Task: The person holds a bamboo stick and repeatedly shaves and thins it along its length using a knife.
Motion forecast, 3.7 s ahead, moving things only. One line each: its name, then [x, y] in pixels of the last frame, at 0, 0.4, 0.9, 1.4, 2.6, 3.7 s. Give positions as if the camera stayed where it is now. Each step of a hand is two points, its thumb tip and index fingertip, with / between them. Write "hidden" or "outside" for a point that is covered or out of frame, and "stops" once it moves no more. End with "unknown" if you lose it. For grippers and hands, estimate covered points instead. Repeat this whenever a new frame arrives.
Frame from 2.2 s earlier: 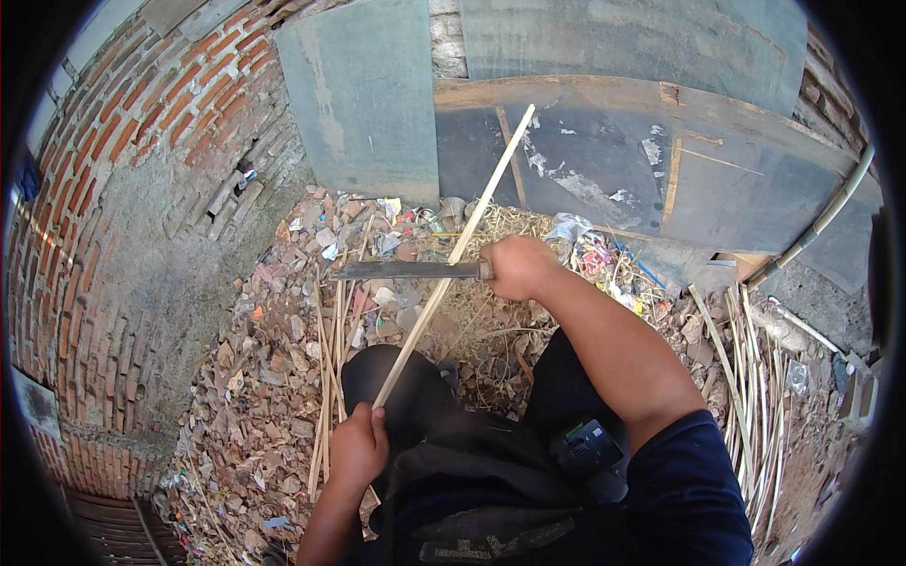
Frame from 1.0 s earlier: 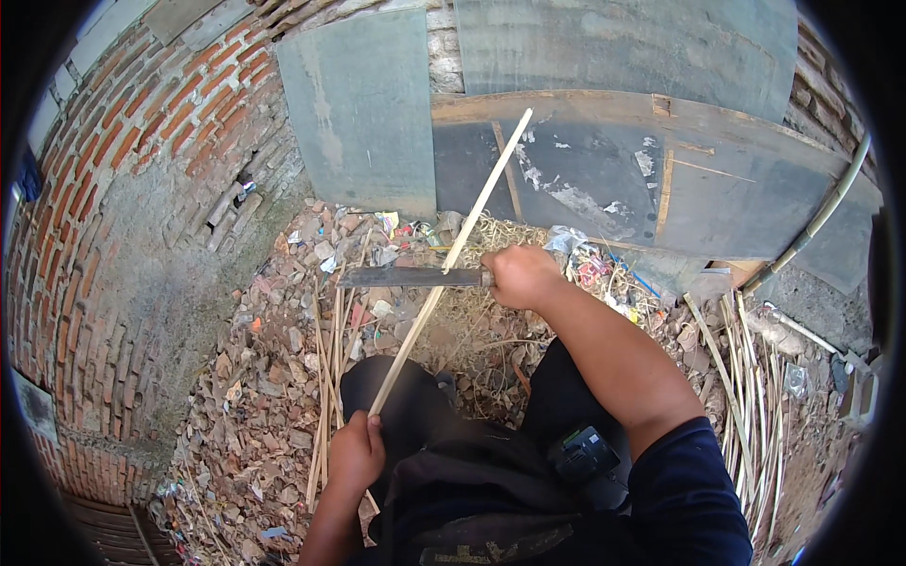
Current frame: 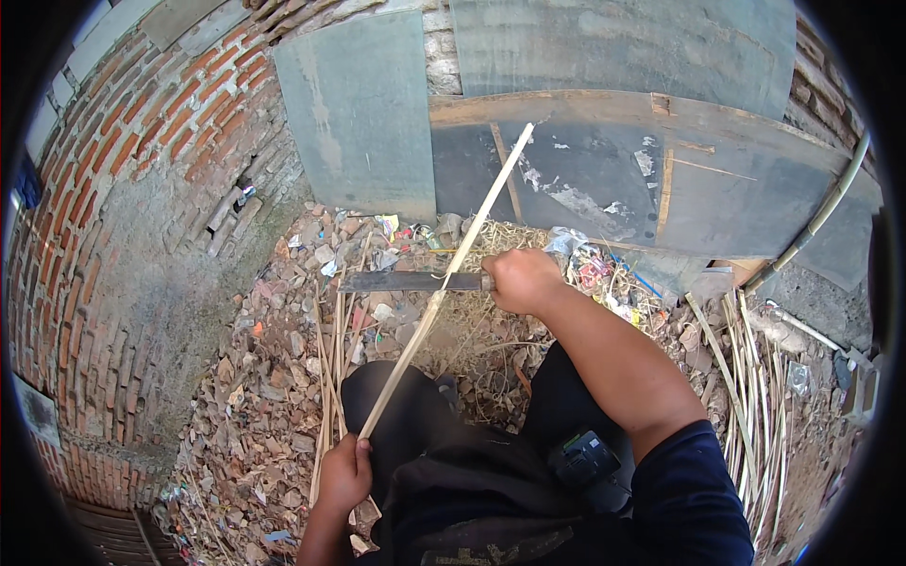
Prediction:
long pale bamboo stick: [436, 301] [442, 302] [430, 315] [425, 325] [408, 338] [401, 355]
long steel knife: [423, 282] [430, 278] [433, 271] [442, 257] [431, 264] [431, 267]
left hand: [366, 439]/[366, 449] [363, 443]/[363, 453] [350, 448]/[351, 460] [346, 458]/[346, 471] [360, 450]/[354, 459] [344, 463]/[339, 473]
right hand: [507, 288]/[498, 278] [509, 282]/[504, 271] [510, 280]/[508, 269] [517, 272]/[516, 261] [510, 279]/[507, 268] [514, 279]/[507, 268]

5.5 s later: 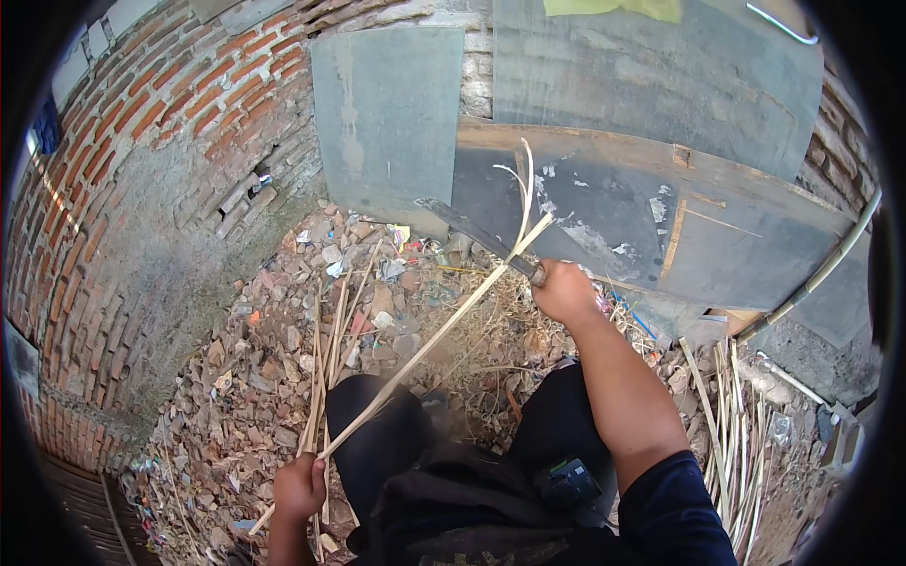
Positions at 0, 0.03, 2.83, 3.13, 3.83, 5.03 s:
long steel knife: [490, 242] [487, 242] [481, 266] [469, 257] [460, 279] [485, 238]
right hand: [542, 286]/[544, 275] [541, 286]/[542, 275] [526, 299]/[531, 287] [525, 295]/[529, 281] [523, 306]/[523, 294] [533, 288]/[537, 278]

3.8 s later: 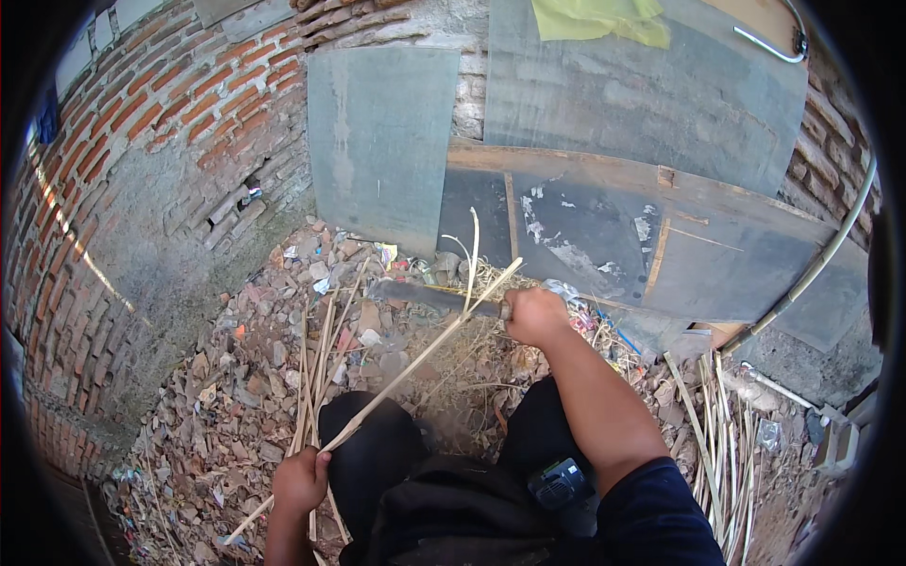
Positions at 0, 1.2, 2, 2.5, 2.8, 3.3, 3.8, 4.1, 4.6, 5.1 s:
long pale bamboo stick: [385, 392] [379, 391] [387, 397] [328, 374] [377, 324] [433, 326] [446, 340] [435, 323] [428, 337] [433, 331]
long steel knife: [449, 300] [473, 261] [471, 273] [549, 248] [524, 224] [516, 205] [546, 220] [526, 210] [408, 327] [407, 341]
left hand: [329, 453]/[317, 467] [320, 464]/[312, 479] [324, 466]/[316, 482] [281, 471]/[285, 485] [334, 421]/[334, 430] [392, 382]/[400, 392] [337, 478]/[318, 471] [337, 480]/[324, 490] [337, 471]/[329, 484] [338, 468]/[330, 481]
right hand: [510, 327]/[510, 314] [520, 309]/[524, 300] [519, 309]/[523, 300] [554, 297]/[563, 294] [522, 285]/[531, 281] [477, 261]/[481, 255] [501, 263]/[510, 262] [505, 267]/[515, 269] [475, 346]/[474, 333] [480, 348]/[475, 336]

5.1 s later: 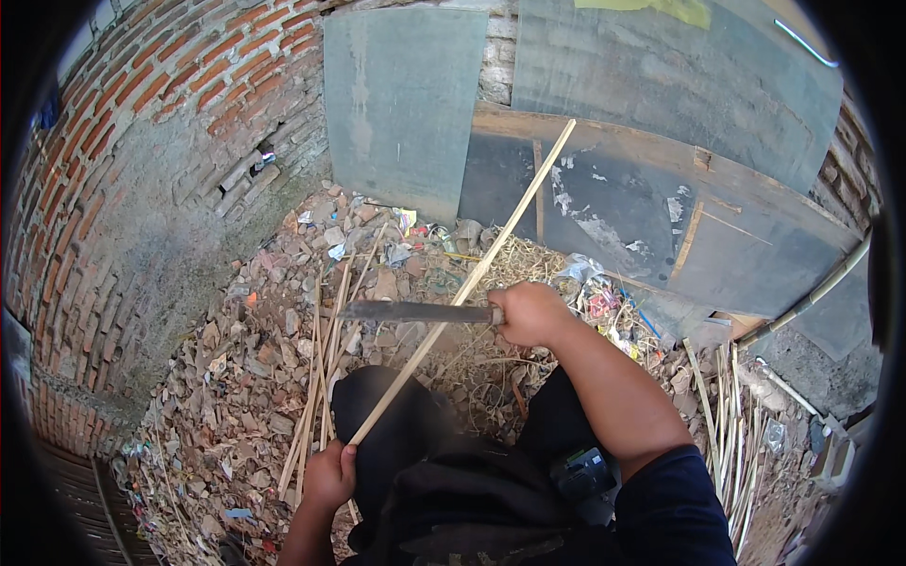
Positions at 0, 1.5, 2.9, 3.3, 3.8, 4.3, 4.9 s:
long pale bamboo stick: [456, 303] [426, 288] [603, 134] [534, 158] [464, 286] [435, 295] [422, 319]
long steel knife: [429, 313] [444, 246] [625, 180] [625, 172] [412, 332] [410, 328] [445, 277]
left hand: [351, 445]/[343, 459] [248, 402]/[231, 411] [499, 339]/[472, 290] [428, 290]/[420, 293] [366, 409]/[361, 423] [351, 424]/[348, 440] [348, 445]/[342, 459]
right hand: [506, 323]/[501, 310] [513, 279]/[510, 251] [543, 229]/[544, 224] [565, 223]/[567, 224] [492, 332]/[486, 312] [485, 337]/[481, 321] [494, 315]/[497, 302]

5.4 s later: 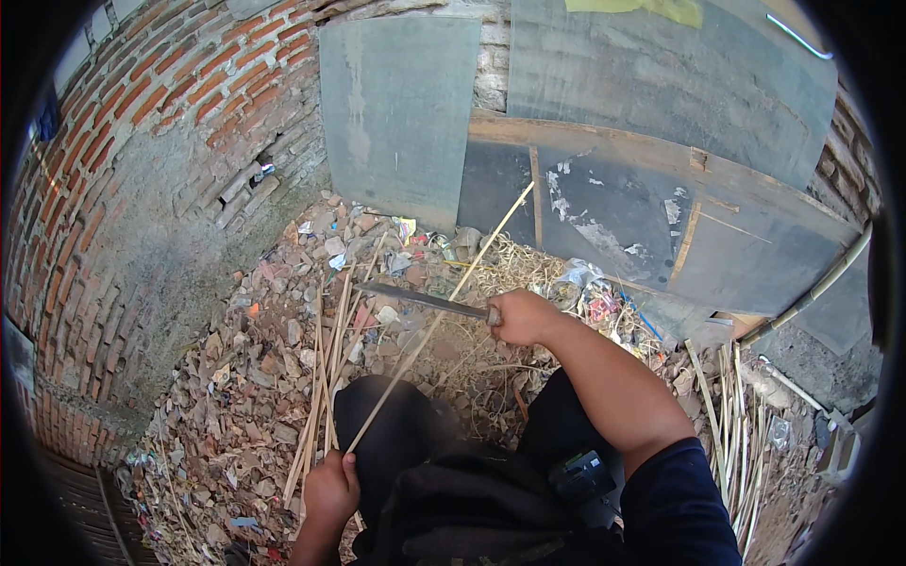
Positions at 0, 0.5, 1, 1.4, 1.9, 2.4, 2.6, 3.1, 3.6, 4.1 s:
long steel knife: [435, 301] [429, 317] [412, 339] [428, 317] [414, 327] [408, 343] [438, 282] [452, 280] [454, 280] [440, 300]
right hand: [489, 327]/[496, 317] [495, 338]/[494, 323] [481, 347]/[482, 331] [487, 337]/[491, 325] [485, 343]/[484, 330] [482, 348]/[484, 334] [487, 325]/[492, 313] [502, 325]/[503, 314] [503, 320]/[504, 309] [501, 334]/[501, 322]

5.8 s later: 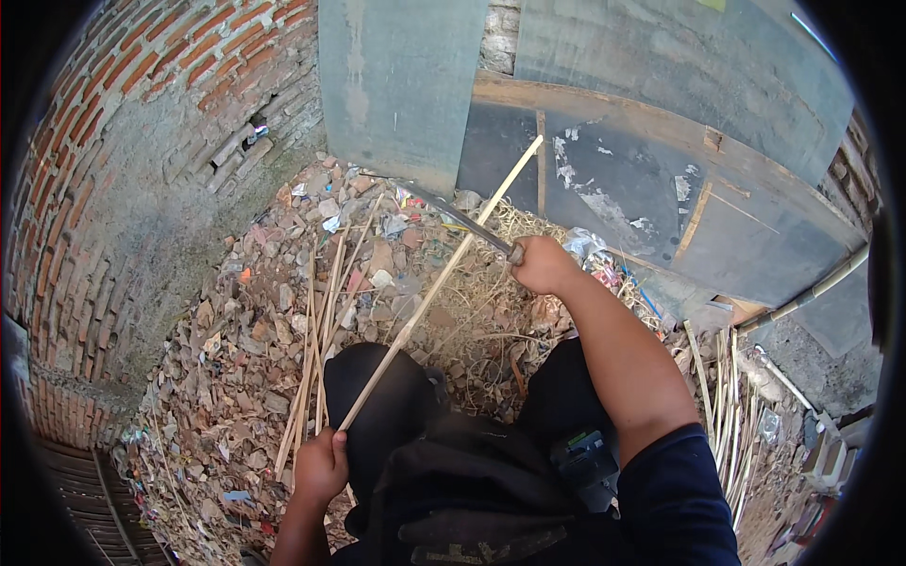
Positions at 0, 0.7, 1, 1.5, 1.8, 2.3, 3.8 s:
long pale bamboo stick: [422, 308] [415, 319] [413, 313] [418, 313] [418, 320] [420, 322] [423, 328]
long steel knife: [467, 224] [401, 318] [409, 295] [403, 305] [418, 287] [412, 307] [460, 233]
right hand: [515, 270]/[513, 259] [484, 326]/[478, 313] [487, 314]/[480, 303] [490, 311]/[481, 297] [499, 302]/[492, 292] [498, 311]/[491, 299] [513, 287]/[512, 275]

